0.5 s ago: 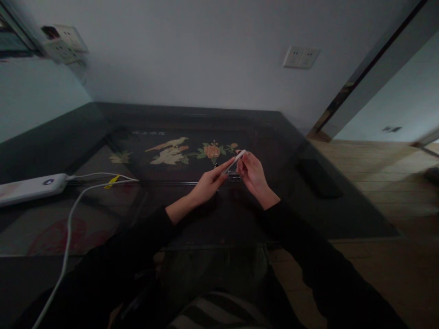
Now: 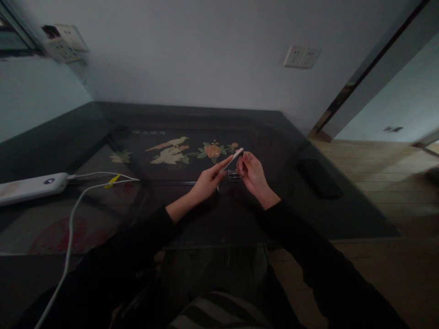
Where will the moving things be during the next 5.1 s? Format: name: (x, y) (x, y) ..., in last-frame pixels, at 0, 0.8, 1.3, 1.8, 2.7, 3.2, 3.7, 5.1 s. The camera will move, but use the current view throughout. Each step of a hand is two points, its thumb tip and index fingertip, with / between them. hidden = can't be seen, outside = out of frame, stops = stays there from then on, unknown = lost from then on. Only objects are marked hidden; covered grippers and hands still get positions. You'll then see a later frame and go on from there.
right hand: (243, 152)/(242, 160) (245, 152)/(238, 154) (244, 153)/(240, 157) (245, 152)/(237, 151) stops

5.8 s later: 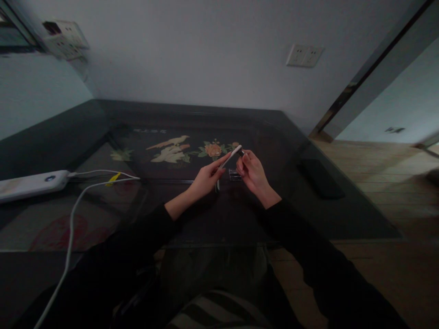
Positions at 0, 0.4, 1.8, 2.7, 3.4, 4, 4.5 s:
white toothbrush: (226, 161) (231, 162) (234, 164) (232, 163) (227, 161) (235, 164) (227, 161)

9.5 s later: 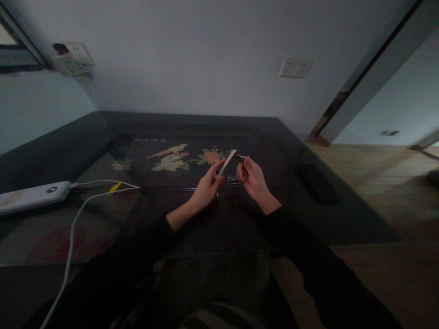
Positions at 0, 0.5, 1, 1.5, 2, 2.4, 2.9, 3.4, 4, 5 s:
white toothbrush: (223, 168) (207, 167) (204, 177) (203, 180) (200, 184) (201, 188) (203, 184) stops
razor blade cartridge: (240, 157) (239, 157) (239, 157) (239, 158) (238, 159) (238, 159) (239, 158) (232, 164) (231, 165) (233, 169)
left hand: (223, 178)/(224, 162) (210, 166)/(213, 172) (208, 170)/(210, 171) (206, 174)/(206, 169) (204, 176)/(205, 169) (204, 178)/(205, 177) (210, 176)/(214, 175) (229, 163)/(231, 166) (230, 167)/(230, 170) (229, 169)/(230, 171)
right hand: (244, 157)/(239, 164) (243, 156)/(236, 163) (242, 156)/(235, 162) (242, 156)/(235, 163) (240, 156)/(234, 163) (240, 156)/(233, 163) (239, 158)/(237, 160) (228, 170)/(233, 161) (231, 170)/(233, 164) (235, 170)/(236, 171)

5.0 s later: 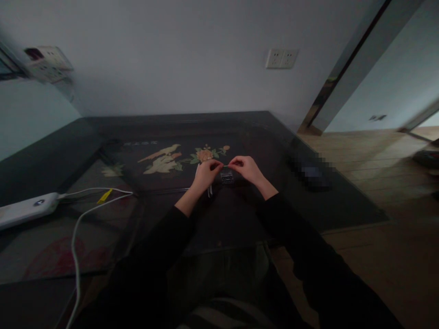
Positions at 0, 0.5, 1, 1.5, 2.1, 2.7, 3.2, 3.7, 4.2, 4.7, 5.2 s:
left hand: (222, 166)/(223, 168) (217, 171)/(222, 170) (219, 173)/(223, 172) (222, 173)/(224, 174) (225, 177)/(225, 176) (226, 177)/(225, 177) (227, 178)/(225, 176) (227, 175)/(227, 175) (224, 164)/(223, 165) (225, 162)/(225, 158) (228, 168)/(230, 156)
right hand: (228, 166)/(229, 168) (228, 170)/(229, 172) (229, 173)/(228, 173) (229, 180)/(227, 171) (227, 183)/(225, 175) (227, 183)/(226, 175) (227, 183)/(226, 175) (228, 184)/(226, 174) (226, 166)/(228, 165) (225, 162)/(227, 164) (226, 161)/(228, 164)

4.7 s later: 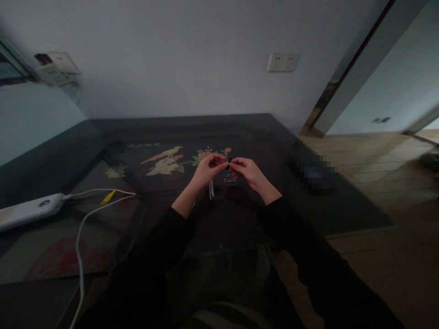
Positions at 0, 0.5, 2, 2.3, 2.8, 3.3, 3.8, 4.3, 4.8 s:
razor blade cartridge: (228, 163) (229, 164) (204, 160) (201, 156) (212, 162) (212, 161) (216, 165) (218, 168) (218, 168)
black and silver razor handle: (211, 186) (211, 186) (209, 184) (216, 164) (235, 165) (231, 165) (228, 168) stops
left hand: (227, 164)/(226, 160) (230, 170)/(231, 159) (207, 165)/(204, 158) (204, 161)/(200, 153) (214, 168)/(212, 158) (215, 168)/(213, 157) (218, 173)/(216, 160) (219, 175)/(220, 161) (219, 176)/(219, 161)
right hand: (226, 165)/(228, 167) (228, 164)/(230, 167) (209, 181)/(212, 182) (215, 166)/(219, 172) (233, 160)/(227, 161) (228, 164)/(226, 167) (227, 164)/(224, 171) (227, 166)/(227, 176) (227, 166)/(225, 175)

